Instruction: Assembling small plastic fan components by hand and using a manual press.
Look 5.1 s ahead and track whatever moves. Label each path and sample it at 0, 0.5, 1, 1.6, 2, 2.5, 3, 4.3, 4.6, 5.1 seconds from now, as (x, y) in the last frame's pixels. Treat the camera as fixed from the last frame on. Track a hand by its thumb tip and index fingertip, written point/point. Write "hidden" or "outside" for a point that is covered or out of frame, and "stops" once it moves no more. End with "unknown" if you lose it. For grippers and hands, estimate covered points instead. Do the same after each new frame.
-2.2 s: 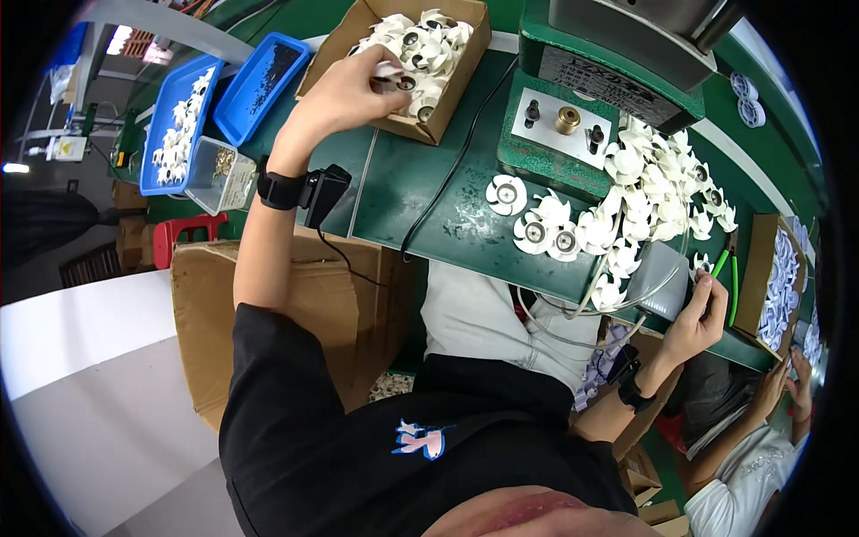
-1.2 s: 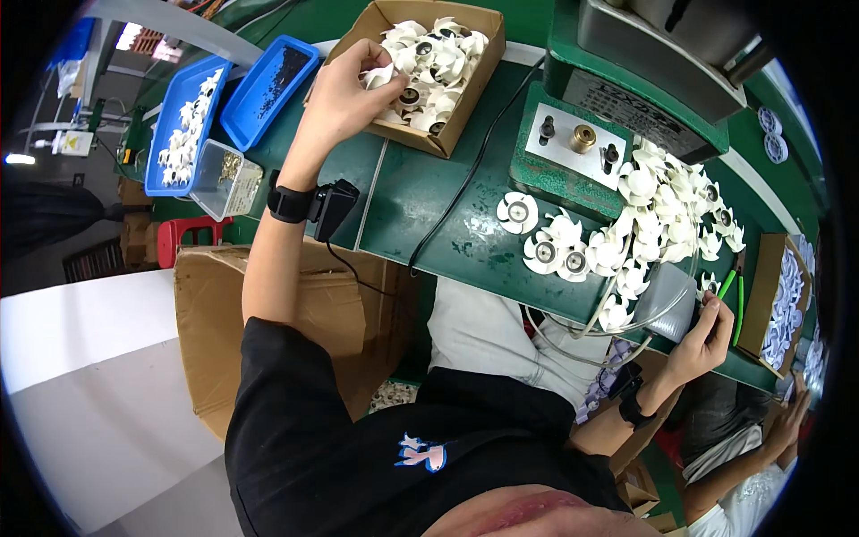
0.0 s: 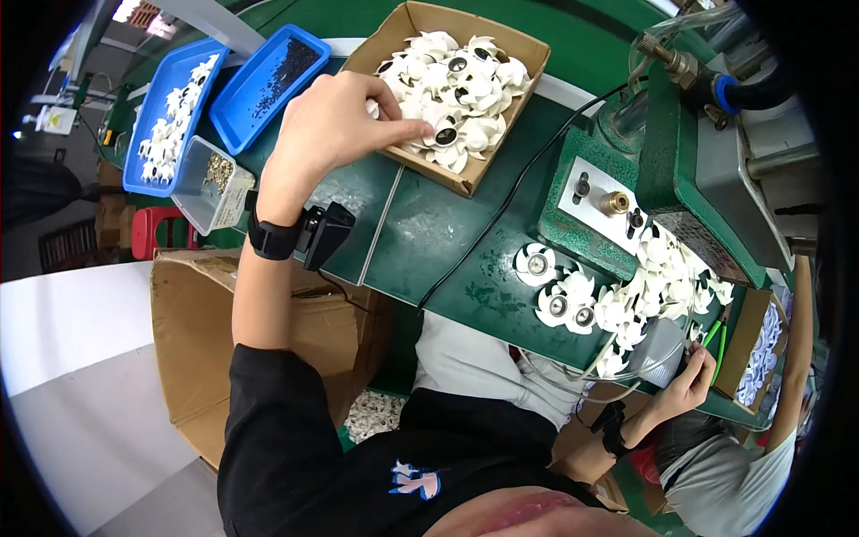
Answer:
white plastic fan impeller: (372, 109) (353, 102) (329, 85) (301, 67) (222, 100) hidden hidden hidden hidden hidden
white plastic fan impeller: (446, 134) (431, 94) (486, 132) hidden hidden hidden hidden hidden hidden hidden
white plastic fan impeller: (537, 264) (537, 264) (537, 264) (537, 264) (537, 264) (537, 264) (537, 264) (519, 263) stops
white plastic fan impeller: (557, 305) (557, 305) (557, 305) (557, 305) (557, 305) (557, 305) (557, 305) (525, 301) stops
white plastic fan impeller: (584, 317) (584, 317) (584, 317) (584, 317) (584, 317) (584, 317) (584, 317) (578, 285) (565, 285) (565, 288)
left hand: (421, 121)/(389, 114) (400, 103)/(394, 91) (419, 143)/(423, 161) (289, 25)/(328, 10) (191, 79)/(233, 54) (121, 114)/(145, 112) (502, 326)/(549, 296) (529, 302)/(568, 272) (530, 305)/(561, 282) (516, 361)/(552, 357)
right hand: (701, 353)/(695, 346) (699, 352)/(693, 345) (696, 348)/(691, 345) (699, 340)/(694, 333) (697, 335)/(693, 329) (691, 336)/(688, 332) (694, 337)/(692, 336) (687, 338)/(685, 337) (689, 343)/(687, 342) outside

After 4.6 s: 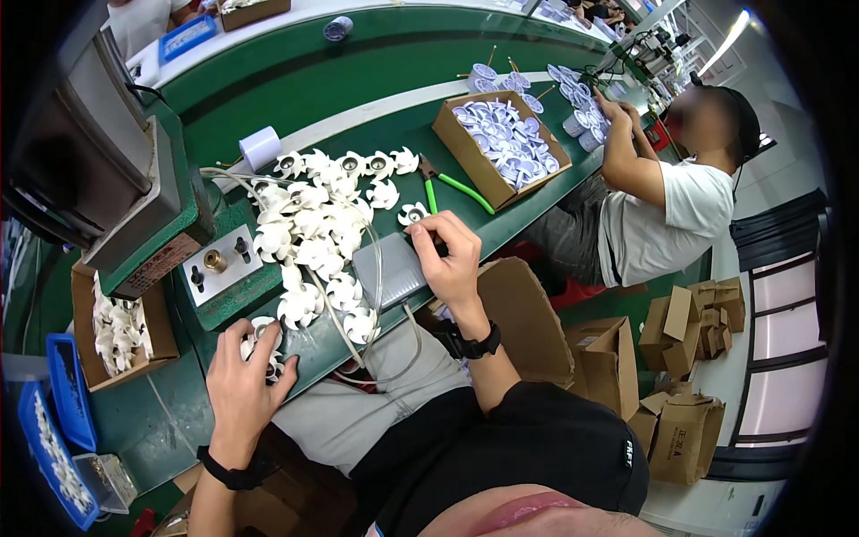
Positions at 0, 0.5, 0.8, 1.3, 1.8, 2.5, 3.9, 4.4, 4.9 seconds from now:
white plastic fan impeller: (250, 349) (243, 350) (239, 351) (247, 346) (250, 347) (230, 369) (219, 380) (239, 382) (140, 372)
white plastic fan impeller: (274, 367) (267, 370) (263, 373) (270, 370) (261, 378) (249, 389) hidden (239, 365) (133, 349)
white plastic fan impeller: (266, 330) (262, 334) (260, 337) (267, 333) (270, 334) (242, 354) (249, 354) (252, 356) (142, 328)
left hand: (285, 360)/(274, 328) (321, 399)/(326, 372) (287, 378)/(283, 346) (278, 360)/(270, 326) (297, 368)/(295, 338) (256, 377)/(252, 353) (241, 366)/(225, 334) (262, 371)/(240, 330) (160, 342)/(125, 311)
right hand: (419, 224)/(418, 226) (513, 414)/(394, 487) (331, 516)/outside (280, 521)/outside (385, 410)/(323, 488) (273, 378)/(266, 358) (267, 354)/(257, 329) (277, 352)/(259, 327) (286, 351)/(276, 334)

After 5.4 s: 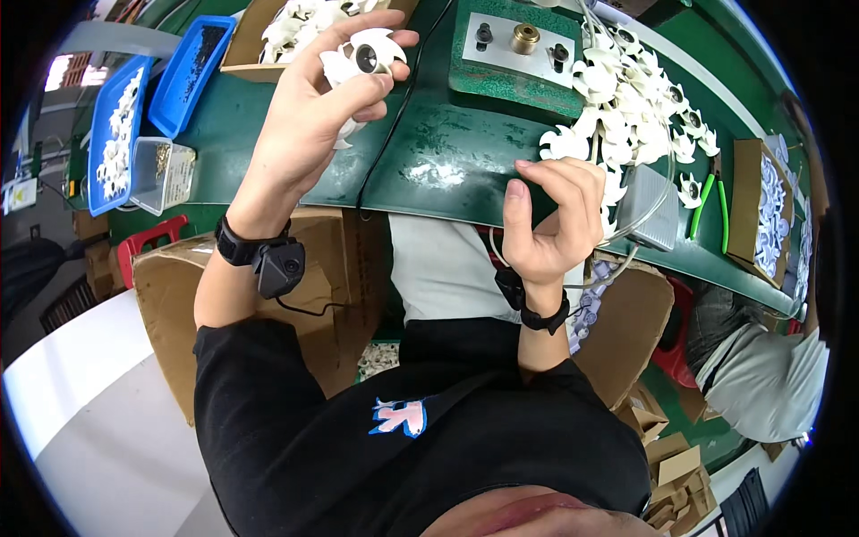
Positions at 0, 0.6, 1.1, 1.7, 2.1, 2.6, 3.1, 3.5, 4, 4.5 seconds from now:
white plastic fan impeller: (346, 128) (270, 44) (303, 23) (272, 69) (289, 59) (310, 48) (301, 52) (273, 112) stops
left hand: (379, 74)/(385, 15) (324, 18)/outside (333, 29)/outside (247, 40)/(237, 16) (278, 10)/(267, 4) (296, 10)/outside (288, 15)/(291, 1) (284, 20)/(291, 6) (278, 37)/(273, 39) (191, 72)/(185, 68)
right hand: (512, 180)/(523, 165) (516, 182)/(523, 169) (519, 182)/(524, 170) (514, 181)/(517, 170) (508, 182)/(512, 171) (505, 183)/(507, 173) (498, 181)/(501, 172) (494, 183)/(499, 174) (498, 177)/(502, 170) (491, 182)/(496, 175)

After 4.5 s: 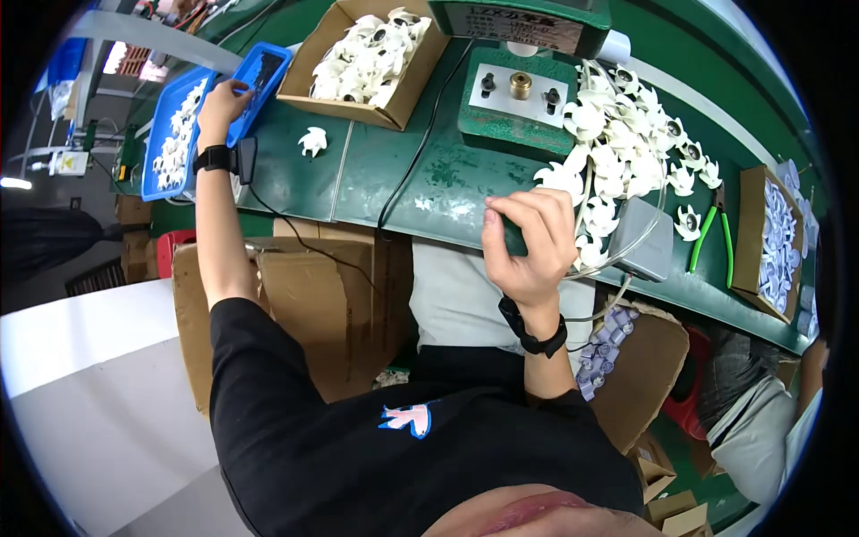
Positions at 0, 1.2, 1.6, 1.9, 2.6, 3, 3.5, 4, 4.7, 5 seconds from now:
white plastic fan impeller: (313, 140) (313, 140) (313, 140) (313, 140) (342, 134) (440, 195) (438, 171) (455, 189) (457, 190) (449, 186)
left hand: (252, 89)/(246, 85) (250, 63)/(250, 51) (418, 195)/(433, 198) (418, 196)/(428, 196) (346, 144)/(335, 126) (451, 207)/(455, 168) (460, 195)/(464, 169) (457, 174)/(492, 185) (461, 201)/(495, 177) (452, 182)/(494, 175)
right hand: (496, 211)/(497, 203) (498, 215)/(505, 211) (444, 210)/(447, 199) (442, 211)/(445, 203) (458, 201)/(460, 190) (478, 206)/(482, 195) (473, 198)/(476, 184) (464, 204)/(469, 192) (467, 204)/(480, 190) (466, 204)/(477, 192)

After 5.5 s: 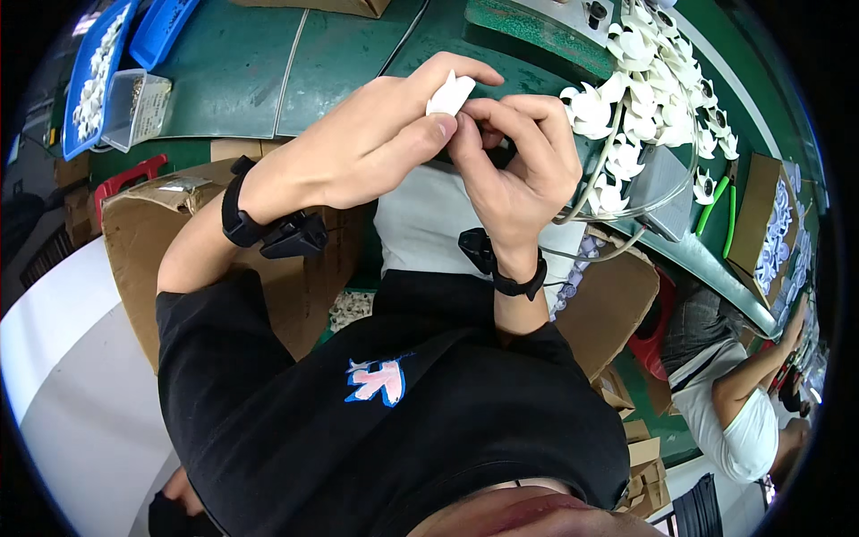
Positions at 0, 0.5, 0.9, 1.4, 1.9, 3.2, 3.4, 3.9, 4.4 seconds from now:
white plastic fan impeller: (450, 95) (448, 97) (465, 105) outside hidden hidden hidden hidden hidden
bunch of white fan impellers: hidden hidden hidden hidden hidden (532, 92) (515, 103) (502, 100) (441, 94)
left hand: (459, 115)/(493, 77) (442, 131)/(473, 83) (433, 87)/(491, 101) outside (534, 102)/(637, 117) (505, 116)/(557, 95) (500, 118)/(546, 95) (476, 99)/(517, 86) (434, 110)/(484, 89)
right hand: (453, 118)/(466, 105) (443, 119)/(456, 105) (458, 116)/(478, 105) (460, 134)/(489, 126) (706, 198)/(719, 202) (689, 188)/(702, 188) (686, 186)/(698, 185) (683, 210)/(696, 215) (470, 137)/(507, 71)

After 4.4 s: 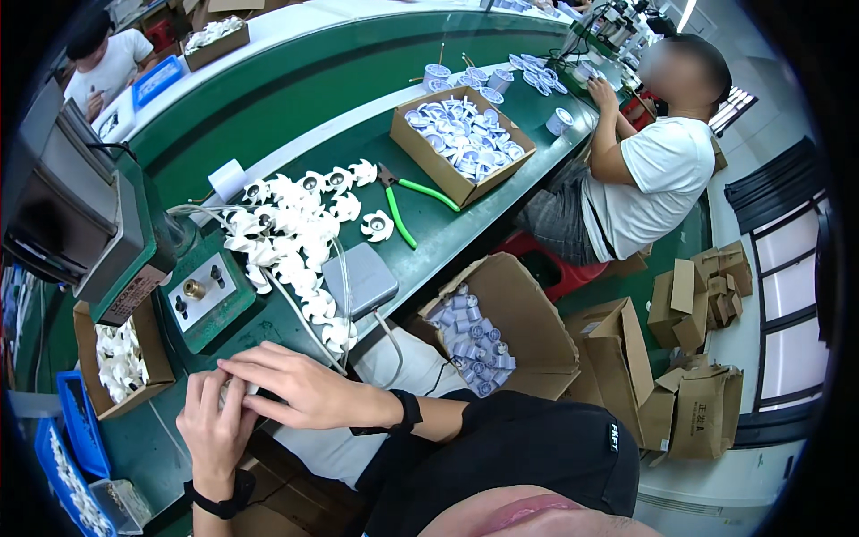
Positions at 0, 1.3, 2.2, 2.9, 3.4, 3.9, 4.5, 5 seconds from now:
white plastic fan impeller: hidden (244, 361) (255, 327) (271, 321) hidden hidden hidden hidden
white plastic fan impeller: hidden (218, 386) (202, 369) (216, 357) (223, 350) (249, 349) (238, 351) (249, 354)
bunch of white fan impellers: (231, 392) hidden (210, 413) (224, 404) (225, 402) (217, 405) (228, 413) (204, 401)
left hand: (241, 399)/(238, 371) (233, 389)/(211, 373) (165, 358)/(219, 352) (199, 363)/(217, 346) (198, 362)/(221, 352) (202, 385)/(212, 353) (194, 371)/(224, 353) (192, 393)/(188, 352)
right hand: (254, 401)/(227, 359) (255, 368)/(234, 345) (276, 324)/(252, 318) (286, 326)/(267, 306) (155, 374)/(130, 347) (250, 358)/(234, 341) (243, 358)/(227, 344) (247, 336)/(226, 327)

